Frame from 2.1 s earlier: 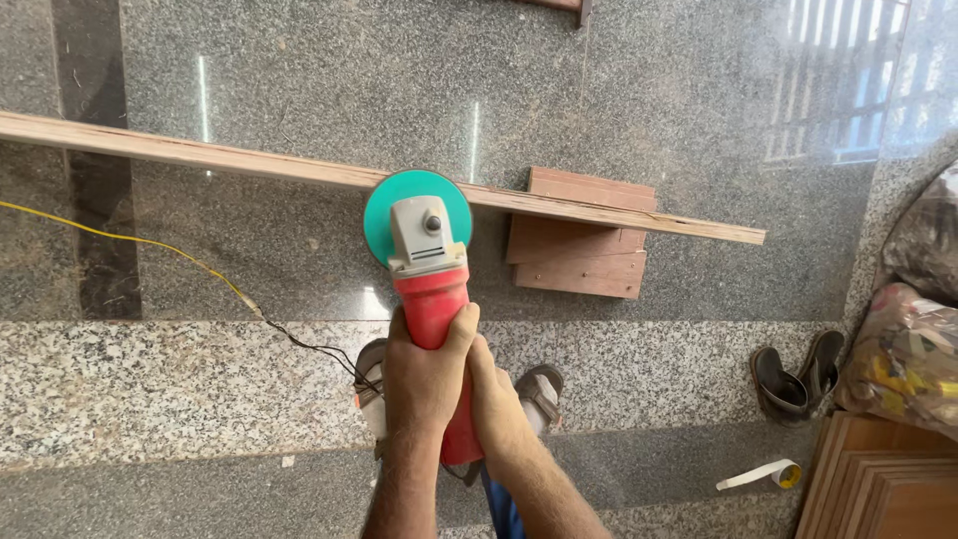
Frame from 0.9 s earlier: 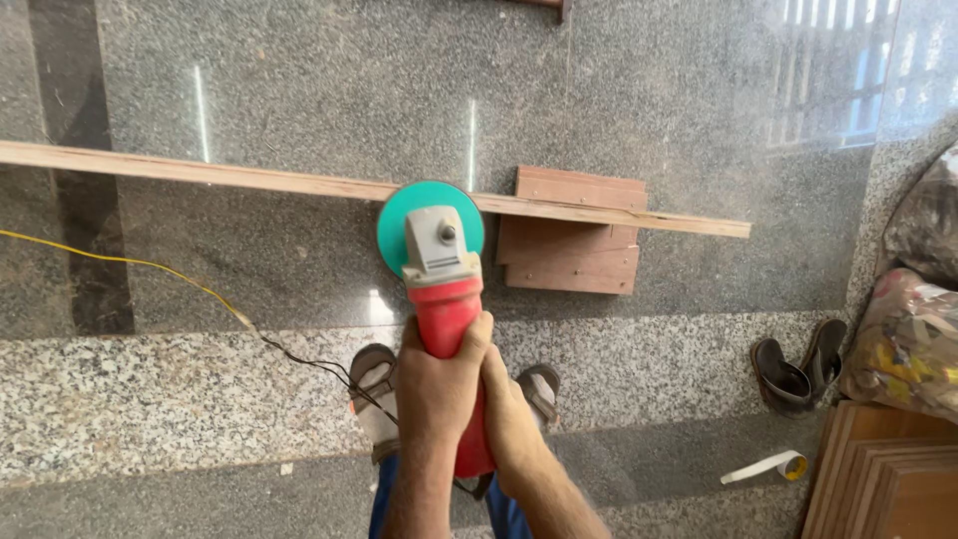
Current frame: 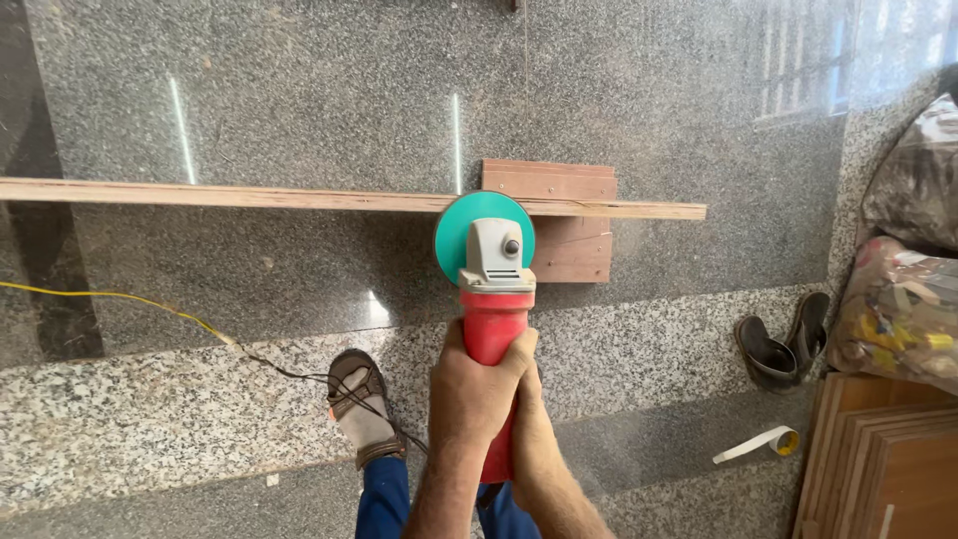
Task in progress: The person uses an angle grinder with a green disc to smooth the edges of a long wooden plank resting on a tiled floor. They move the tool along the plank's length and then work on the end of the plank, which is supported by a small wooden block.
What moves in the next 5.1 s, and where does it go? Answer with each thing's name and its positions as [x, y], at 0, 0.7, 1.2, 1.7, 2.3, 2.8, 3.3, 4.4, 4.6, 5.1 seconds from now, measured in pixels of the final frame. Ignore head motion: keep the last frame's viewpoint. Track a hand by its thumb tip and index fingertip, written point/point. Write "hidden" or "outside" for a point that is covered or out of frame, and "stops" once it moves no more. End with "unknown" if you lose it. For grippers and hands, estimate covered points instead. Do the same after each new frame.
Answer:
red angle grinder with green disc: [494, 322] [461, 320] [514, 319] [550, 314] [559, 312] [489, 311] [615, 311] [543, 317] [484, 321] [621, 307]
left hand: [529, 334]/[487, 327] [500, 328]/[464, 322] [551, 330]/[510, 321] [581, 331]/[534, 314] [599, 326]/[550, 313] [534, 322]/[493, 313] [651, 332]/[594, 316] [578, 336]/[531, 317] [528, 335]/[487, 322] [649, 337]/[595, 313]
right hand: [531, 360]/[492, 363] [508, 359]/[468, 368] [551, 360]/[514, 366] [580, 360]/[526, 371] [595, 360]/[536, 370] [539, 346]/[501, 354] [651, 361]/[585, 360] [574, 366]/[520, 370] [527, 364]/[482, 375] [646, 365]/[567, 352]

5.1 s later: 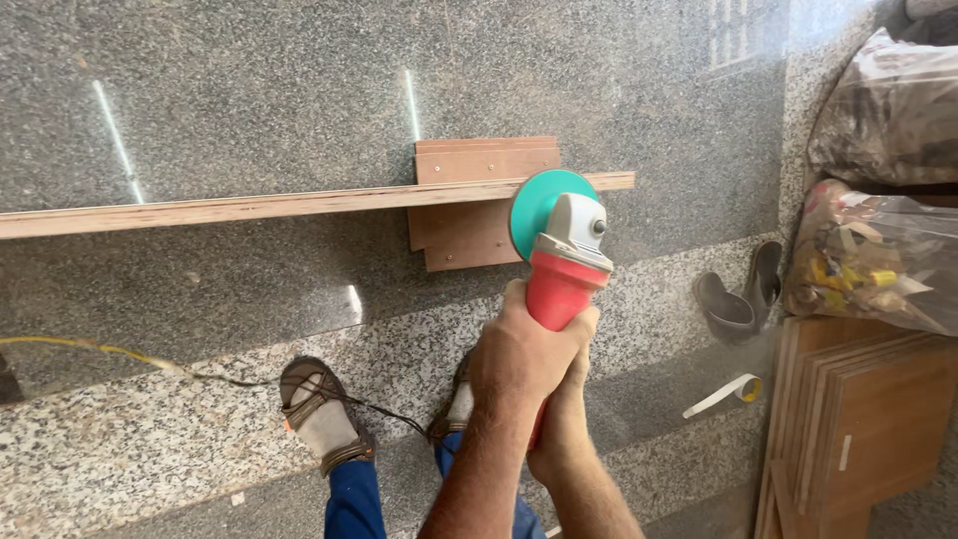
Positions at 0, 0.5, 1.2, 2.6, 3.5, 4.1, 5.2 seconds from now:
red angle grinder with green disc: [563, 287] [495, 308] [492, 272] [431, 375] [558, 260] [558, 234] [556, 232]
left hand: [589, 318]/[536, 297] [536, 321]/[493, 307] [522, 290]/[472, 282] [442, 435]/[403, 390] [586, 309]/[542, 274] [582, 293]/[538, 255] [582, 280]/[544, 249]
right hand: [593, 345]/[519, 339] [539, 349]/[489, 356] [534, 322]/[479, 328] [446, 392]/[426, 396] [549, 279]/[534, 268] [550, 249]/[534, 236] [547, 244]/[531, 231]

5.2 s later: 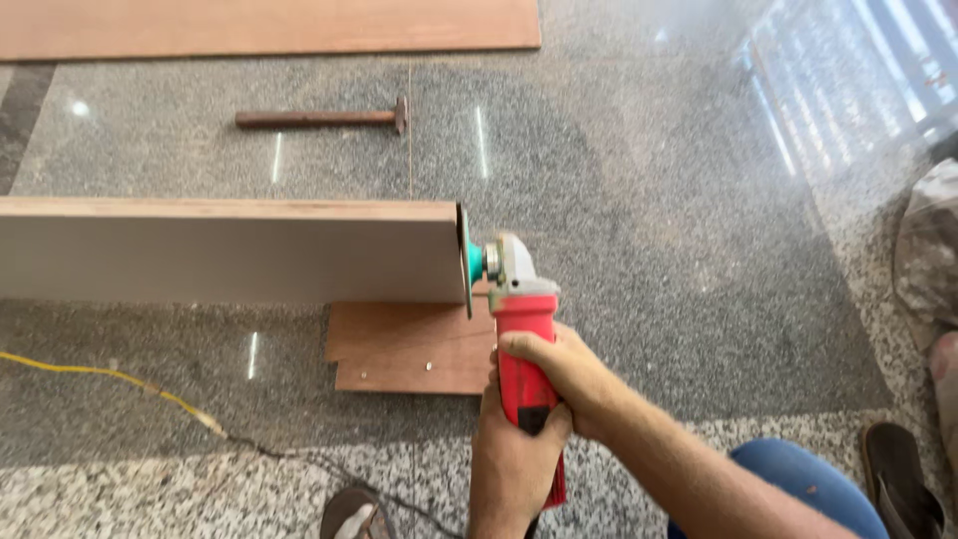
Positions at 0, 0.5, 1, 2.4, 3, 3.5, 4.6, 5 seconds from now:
left hand: [572, 400]/[520, 361] [574, 392]/[523, 372] [572, 393]/[526, 375] [572, 403]/[521, 379] [574, 406]/[528, 381] [554, 400]/[520, 386] [564, 400]/[517, 366] [563, 398]/[515, 370]

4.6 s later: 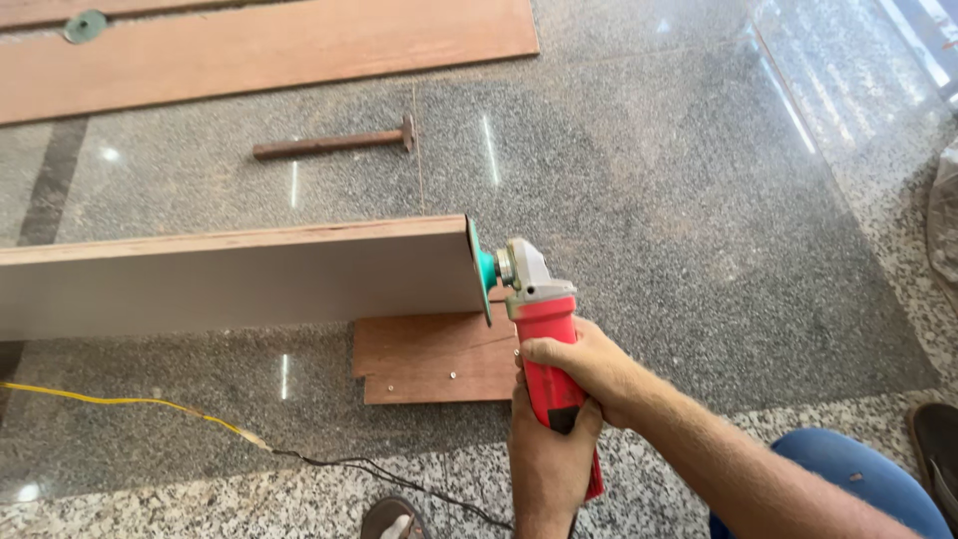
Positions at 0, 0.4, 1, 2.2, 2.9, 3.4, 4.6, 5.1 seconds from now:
red angle grinder with green disc: [545, 329] [540, 330] [536, 340] [534, 344] [531, 349] [527, 367] [522, 362] [523, 379]
left hand: [598, 401]/[548, 371] [596, 398]/[546, 374] [590, 406]/[547, 383] [582, 418]/[545, 389] [578, 428]/[543, 407] [561, 437]/[543, 423] [558, 444]/[530, 415] [566, 461]/[528, 423]
right hand: [526, 350]/[523, 346] [522, 352]/[519, 347] [518, 360]/[516, 356] [518, 364]/[516, 356] [518, 373]/[514, 358] [507, 383]/[505, 381] [507, 383]/[506, 367] [511, 399]/[509, 372]

